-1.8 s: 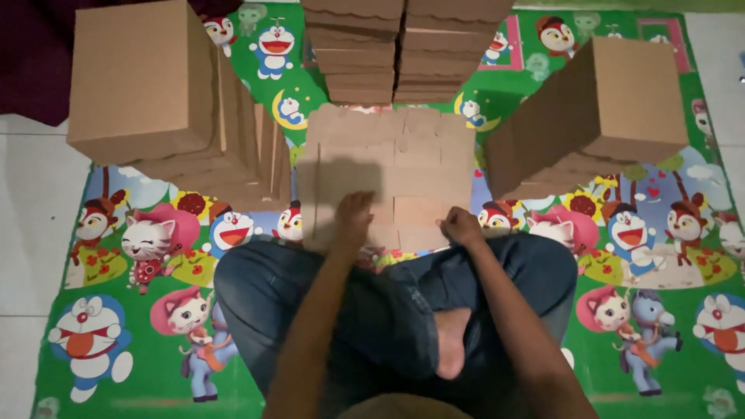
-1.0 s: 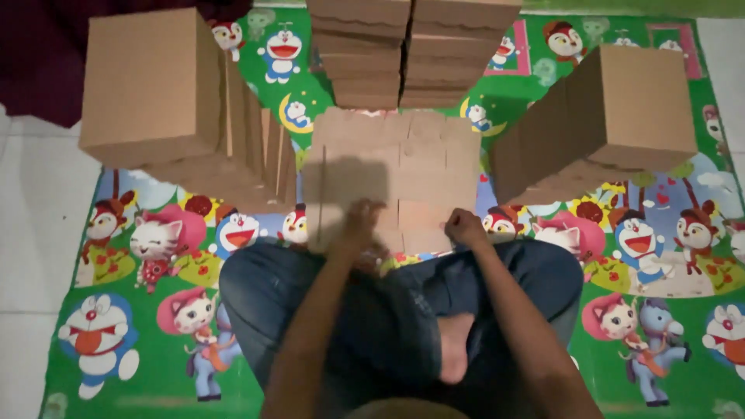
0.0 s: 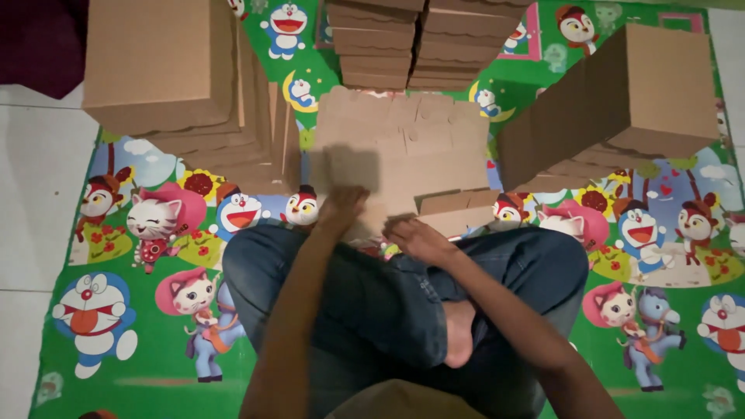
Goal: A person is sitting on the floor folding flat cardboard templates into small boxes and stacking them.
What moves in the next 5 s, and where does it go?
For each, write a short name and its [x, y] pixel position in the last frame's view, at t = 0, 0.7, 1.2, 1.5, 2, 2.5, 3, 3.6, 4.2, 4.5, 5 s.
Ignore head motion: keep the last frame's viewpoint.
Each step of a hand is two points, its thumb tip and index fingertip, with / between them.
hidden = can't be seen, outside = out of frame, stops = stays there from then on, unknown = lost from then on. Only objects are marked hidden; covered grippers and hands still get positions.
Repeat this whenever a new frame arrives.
brown cardboard box template: [402, 163] [409, 165] [415, 163] [413, 164] [406, 155] [411, 179] [404, 165] [402, 162] [403, 163] [401, 159] [401, 166]
left hand: [365, 203]/[368, 189] [360, 186]/[356, 163] [350, 213]/[344, 194] [344, 208]/[335, 198] [346, 204]/[329, 187] [429, 191]/[428, 161] [428, 182]/[434, 172] [412, 176]/[392, 142] [398, 174]/[392, 148] [409, 182]/[400, 161] [422, 208]/[416, 182]
right hand: [394, 242]/[386, 232] [362, 234]/[364, 207] [367, 196]/[369, 200] [354, 209]/[365, 201] [389, 199]/[385, 186] [472, 196]/[471, 154] [472, 173]/[470, 166] [439, 193]/[442, 177] [444, 193]/[439, 174] [445, 191]/[438, 174] [432, 188]/[435, 180]

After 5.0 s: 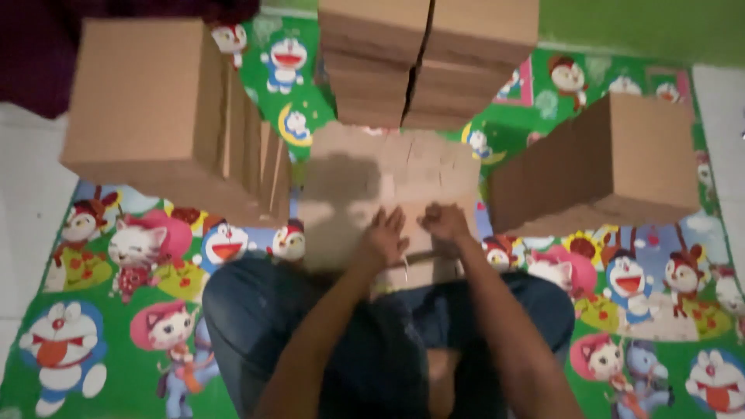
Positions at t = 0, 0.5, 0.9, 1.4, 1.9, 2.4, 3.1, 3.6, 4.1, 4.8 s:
left hand: [411, 241]/[407, 213] [373, 232]/[356, 198] [363, 234]/[361, 210] [368, 228]/[361, 206] [340, 213]/[321, 180] [338, 225]/[323, 192] [339, 217]/[323, 187] [344, 213]/[325, 174] [317, 197]/[307, 182] [323, 201]/[319, 199]
right hand: [422, 220]/[426, 211] [418, 253]/[419, 213] [415, 255]/[417, 210] [410, 251]/[418, 206] [413, 247]/[420, 202] stops

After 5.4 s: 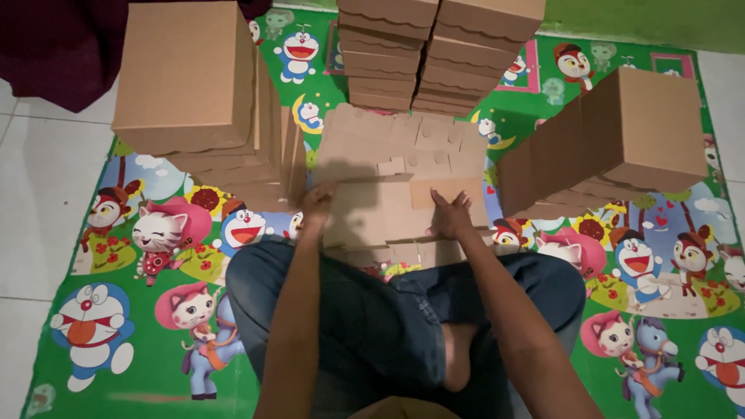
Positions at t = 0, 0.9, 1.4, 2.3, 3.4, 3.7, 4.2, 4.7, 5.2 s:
brown cardboard box template: [403, 180] [401, 215] [399, 233] [397, 230] [401, 232] [387, 233] [383, 227] stops
left hand: [335, 192]/[330, 184] [342, 196]/[324, 193] [340, 223]/[313, 221] [339, 221]/[315, 195] [455, 242]/[453, 232] [472, 265]/[474, 254] [411, 251]/[407, 245] [423, 258]/[422, 255] [421, 258]/[422, 251]
right hand: [424, 234]/[434, 189] [452, 239]/[474, 205] [472, 247]/[482, 244] [471, 230]/[479, 225] [445, 273]/[455, 270] [439, 266]/[437, 263] [457, 265]/[458, 262] [436, 262]/[440, 257] [437, 261]/[438, 261]

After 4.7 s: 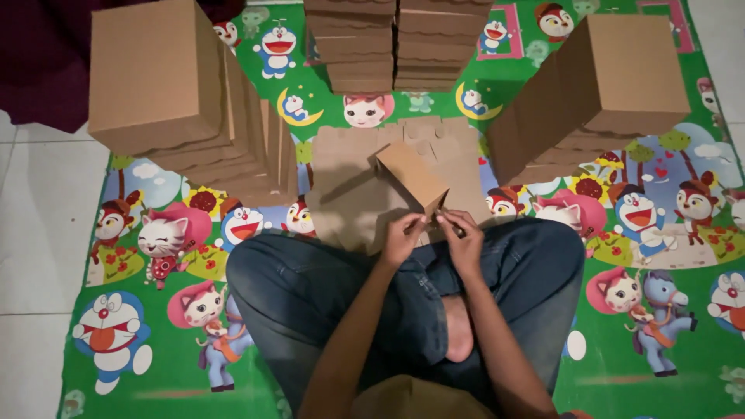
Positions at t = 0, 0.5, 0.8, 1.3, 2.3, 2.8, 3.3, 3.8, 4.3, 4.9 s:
brown cardboard box template: [382, 198] [384, 195] [384, 198] [386, 199] [389, 196] [396, 203] [435, 198] [401, 193] stops
left hand: [428, 221]/[427, 219] [425, 220]/[426, 213] [428, 222]/[427, 217] [426, 221]/[426, 215] [437, 214]/[431, 208] [438, 221]/[444, 215] [435, 253]/[428, 266] [423, 252]/[417, 229] [420, 249]/[416, 236] [419, 246]/[417, 236]
right hand: [438, 219]/[441, 215] [440, 219]/[440, 218] [439, 218]/[442, 220] [430, 225]/[435, 221] [447, 234]/[441, 219] [468, 222]/[470, 207] [536, 228]/[510, 199] [434, 234]/[434, 217] [419, 249]/[422, 244] [419, 248]/[426, 248]

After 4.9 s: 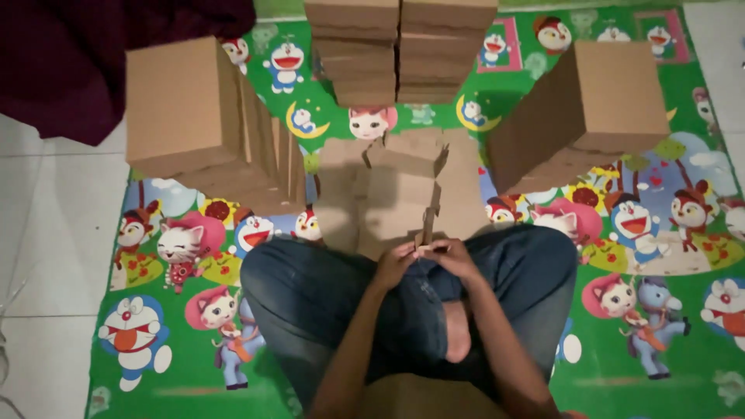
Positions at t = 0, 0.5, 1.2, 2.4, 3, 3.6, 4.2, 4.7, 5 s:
brown cardboard box template: [399, 200] [403, 199] [406, 200] [396, 197] [389, 202] [393, 205] [392, 199] [434, 201] [413, 196]
left hand: [420, 252]/[418, 242] [426, 255]/[419, 241] [434, 262]/[428, 245] [432, 218]/[426, 222] [429, 234]/[424, 233] [426, 235]/[421, 231] [437, 245]/[436, 229] [437, 308]/[458, 293] [378, 309]/[396, 295]
right hand: [420, 254]/[427, 254] [428, 253]/[430, 250] [419, 250]/[425, 243] [447, 232]/[447, 224] [443, 236]/[440, 234] [437, 239]/[442, 240] [435, 238]/[442, 237] [486, 221]/[486, 209] [460, 183]/[452, 163]

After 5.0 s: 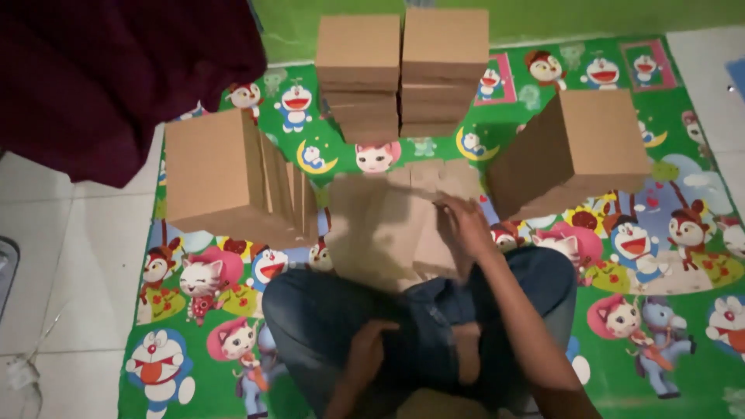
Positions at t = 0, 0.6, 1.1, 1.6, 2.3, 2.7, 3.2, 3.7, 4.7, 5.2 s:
brown cardboard box template: [407, 233] [407, 226] [399, 240] [388, 237] [391, 237] [389, 238] [391, 238] [394, 236] [392, 227] [386, 233]
left hand: [380, 343]/[397, 329] [401, 259]/[413, 254] [409, 270]/[406, 272] [399, 263]/[396, 263] [405, 269]/[401, 266] [407, 275]/[407, 269] [411, 275]/[409, 270] [415, 276]/[411, 268] [402, 250]/[400, 234] [365, 256]/[348, 238]
right hand: [451, 219]/[443, 200] [419, 276]/[429, 277] [434, 267]/[435, 265] [417, 271]/[418, 268] [410, 272]/[414, 273] [411, 272]/[412, 273] [406, 274]/[411, 271] [409, 270]/[423, 269] [465, 271]/[463, 260] [377, 263]/[376, 259]

